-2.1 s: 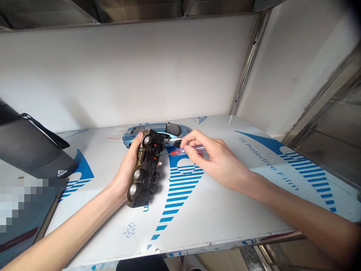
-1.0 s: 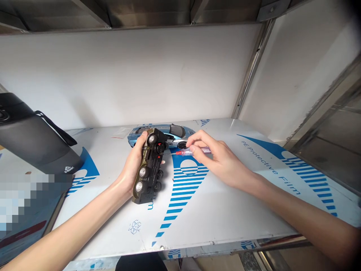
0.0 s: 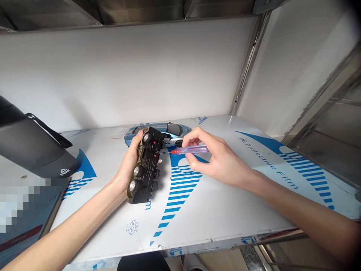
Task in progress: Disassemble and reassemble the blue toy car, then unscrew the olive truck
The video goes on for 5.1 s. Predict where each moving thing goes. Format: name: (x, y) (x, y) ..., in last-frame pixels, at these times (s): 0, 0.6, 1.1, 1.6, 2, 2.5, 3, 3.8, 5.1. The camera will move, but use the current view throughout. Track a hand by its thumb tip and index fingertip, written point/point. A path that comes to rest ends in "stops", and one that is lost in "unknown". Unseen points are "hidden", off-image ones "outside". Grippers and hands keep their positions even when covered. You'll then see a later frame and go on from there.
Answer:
right hand: (191, 156)/(187, 150) (190, 150)/(188, 147) (189, 148)/(187, 145) (189, 142)/(186, 145) (187, 147)/(187, 146) (191, 139)/(188, 144) (190, 139)/(184, 144) (186, 144)/(188, 146) (190, 150)/(186, 149)

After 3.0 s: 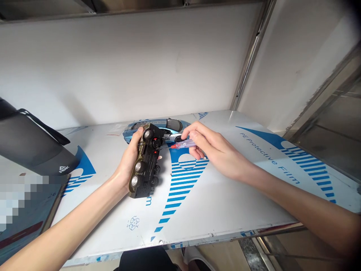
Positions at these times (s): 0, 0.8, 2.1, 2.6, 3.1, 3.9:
right hand: (190, 134)/(184, 140) (187, 139)/(188, 142) (191, 146)/(187, 145) (189, 142)/(190, 142) (190, 142)/(189, 139) (187, 140)/(187, 141)

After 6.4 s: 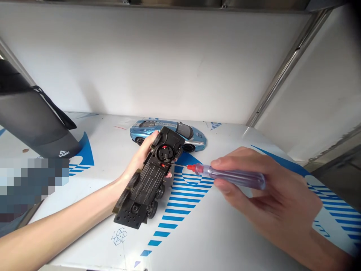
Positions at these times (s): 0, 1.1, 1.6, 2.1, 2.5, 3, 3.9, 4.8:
olive toy truck: (150, 178) (153, 178) (152, 172) (150, 163) (151, 169) stops
clear purple-handled screwdriver: (217, 173) (215, 163) (208, 163) (194, 163) (204, 168) (203, 164) (204, 168) (198, 163)
left hand: (158, 132)/(174, 145) (161, 133)/(174, 149) (160, 132)/(169, 148) (150, 128)/(162, 147) (153, 129)/(166, 149) (154, 130)/(165, 147) (157, 131)/(167, 146) (155, 130)/(164, 149)
right hand: (217, 180)/(218, 172) (215, 168)/(218, 163) (216, 156)/(211, 154) (195, 159)/(195, 156) (206, 169)/(205, 162) (199, 164)/(204, 162) (203, 161)/(204, 169) (203, 160)/(201, 159)

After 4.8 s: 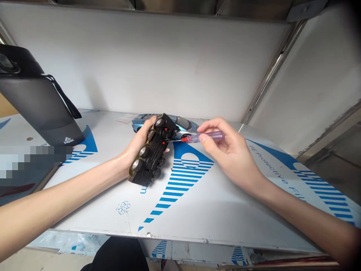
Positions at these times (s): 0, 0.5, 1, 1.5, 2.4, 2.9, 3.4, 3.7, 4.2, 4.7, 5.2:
right hand: (200, 135)/(199, 135) (197, 134)/(193, 144) (197, 136)/(194, 139) (201, 141)/(197, 140) (199, 135)/(198, 137) (195, 141)/(198, 139) (198, 142)/(199, 141) (197, 140)/(199, 141) (197, 140)/(199, 139) (200, 134)/(199, 138) (201, 133)/(200, 138)

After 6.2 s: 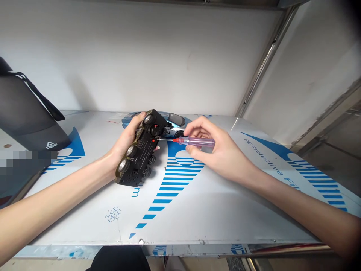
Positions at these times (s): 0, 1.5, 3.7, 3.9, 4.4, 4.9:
olive toy truck: (140, 148) (141, 150) (141, 166) (141, 167) (141, 165) (142, 163)
clear purple-handled screwdriver: (187, 141) (188, 138) (215, 133) (211, 135) (212, 138) (211, 140)
left hand: (146, 113)/(155, 130) (151, 114)/(158, 131) (151, 117)/(166, 133) (151, 118)/(169, 135) (151, 117)/(166, 137) unknown
right hand: (186, 146)/(186, 139) (190, 135)/(191, 136) (209, 141)/(209, 130) (207, 144)/(207, 133) (202, 149)/(202, 133) (196, 146)/(202, 136)

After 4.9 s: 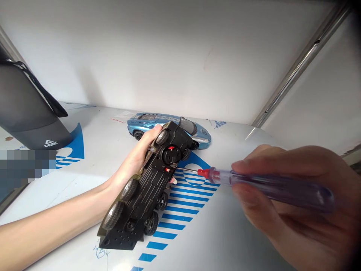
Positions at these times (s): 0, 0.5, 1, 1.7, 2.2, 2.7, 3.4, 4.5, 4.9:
olive toy truck: (145, 184) (145, 182) (146, 180) (146, 175) (147, 173) (146, 172) (142, 170) (144, 172) (144, 172)
clear purple-handled screwdriver: (250, 183) (235, 173) (222, 163) (212, 158) (207, 158) (204, 157) (212, 162) (222, 167) (224, 165)
right hand: (224, 184)/(235, 173) (226, 177)/(230, 170) (228, 155)/(225, 152) (221, 148)/(214, 154) (215, 146)/(209, 152) (214, 145)/(209, 154) (211, 159)/(214, 156) (215, 166)/(223, 171) (219, 157)/(226, 171)

